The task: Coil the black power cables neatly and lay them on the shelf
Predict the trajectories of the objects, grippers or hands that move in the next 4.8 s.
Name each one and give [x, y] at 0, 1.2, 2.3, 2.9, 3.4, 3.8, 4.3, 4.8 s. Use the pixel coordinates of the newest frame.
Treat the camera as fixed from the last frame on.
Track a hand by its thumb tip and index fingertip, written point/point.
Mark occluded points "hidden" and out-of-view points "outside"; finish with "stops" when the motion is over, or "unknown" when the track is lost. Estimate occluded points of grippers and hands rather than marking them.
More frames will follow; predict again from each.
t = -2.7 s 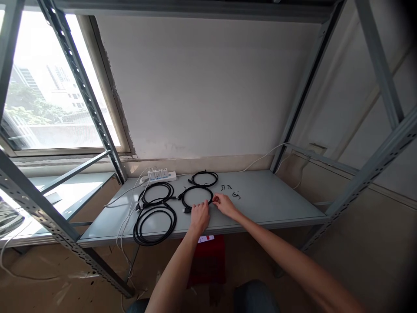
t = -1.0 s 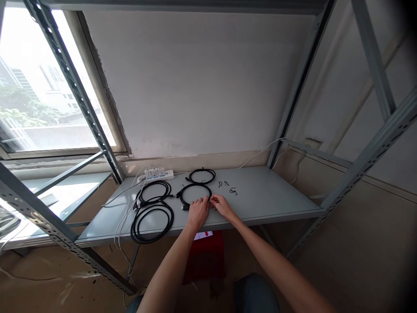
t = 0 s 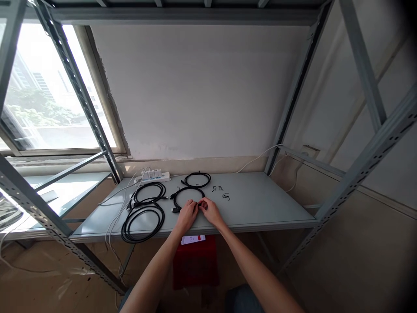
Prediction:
right hand: [201, 208]/[199, 205] [200, 209]/[194, 207] [200, 208]/[193, 205] [197, 208]/[196, 210] [198, 208]/[190, 206] [199, 207]/[197, 210] stops

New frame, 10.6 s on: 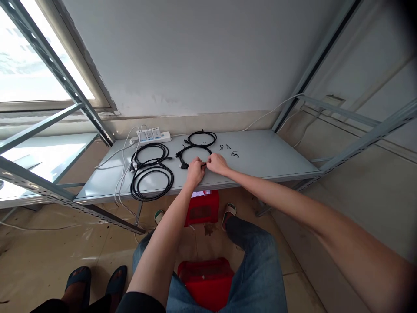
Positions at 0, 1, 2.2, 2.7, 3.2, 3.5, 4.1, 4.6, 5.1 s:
tightly coiled black cable: [195, 156] [195, 156] [195, 155] [197, 156] [198, 156] [198, 156] [200, 157] [199, 157] [204, 137]
left hand: [203, 165]/[208, 166] [204, 165]/[207, 167] [204, 165]/[207, 166] [205, 166]/[208, 164] [206, 167]/[209, 164] [206, 167]/[209, 165] [209, 168]/[209, 167] [211, 166]/[204, 171] [213, 144]/[207, 147]
right hand: [208, 164]/[208, 166] [209, 163]/[208, 165] [210, 163]/[206, 163] [215, 162]/[211, 157] [215, 165]/[211, 159] [219, 163]/[214, 154] [220, 164]/[217, 152] [221, 161]/[218, 152] [221, 161]/[217, 158]

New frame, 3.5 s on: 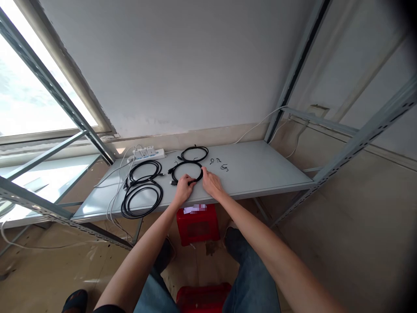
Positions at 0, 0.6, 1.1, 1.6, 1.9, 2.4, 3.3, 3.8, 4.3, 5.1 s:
tightly coiled black cable: [187, 171] [189, 173] [187, 173] [193, 153] stops
loosely coiled black cable: [142, 198] [142, 198] [142, 198] [142, 198] [142, 198] [143, 196] [186, 195] [176, 185] [176, 183] [191, 184]
left hand: [194, 182]/[197, 180] [197, 183]/[197, 183] [197, 181]/[193, 186] [201, 160]/[196, 163] [197, 158]/[197, 154] [155, 210]/[154, 203] [179, 201]/[175, 206] [171, 201]/[171, 191] [179, 198]/[175, 199] [176, 178]/[176, 170]

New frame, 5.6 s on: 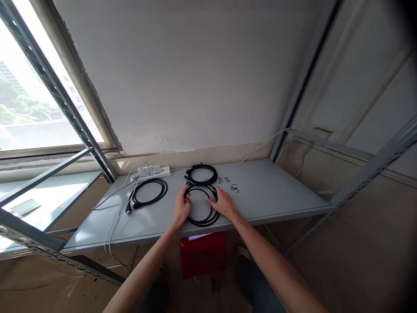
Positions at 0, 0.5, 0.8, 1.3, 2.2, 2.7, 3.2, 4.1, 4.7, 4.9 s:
left hand: [187, 200]/[189, 185] [181, 203]/[186, 194] [183, 205]/[187, 193] [200, 230]/[198, 221] [208, 226]/[201, 225] stops
right hand: [209, 198]/[212, 190] [214, 198]/[214, 198] [215, 197]/[214, 195] [213, 195]/[214, 192] [245, 189]/[242, 186] [233, 188]/[232, 189] [238, 185]/[233, 186] [244, 182]/[244, 183] [239, 186]/[236, 183] [238, 186]/[235, 180]

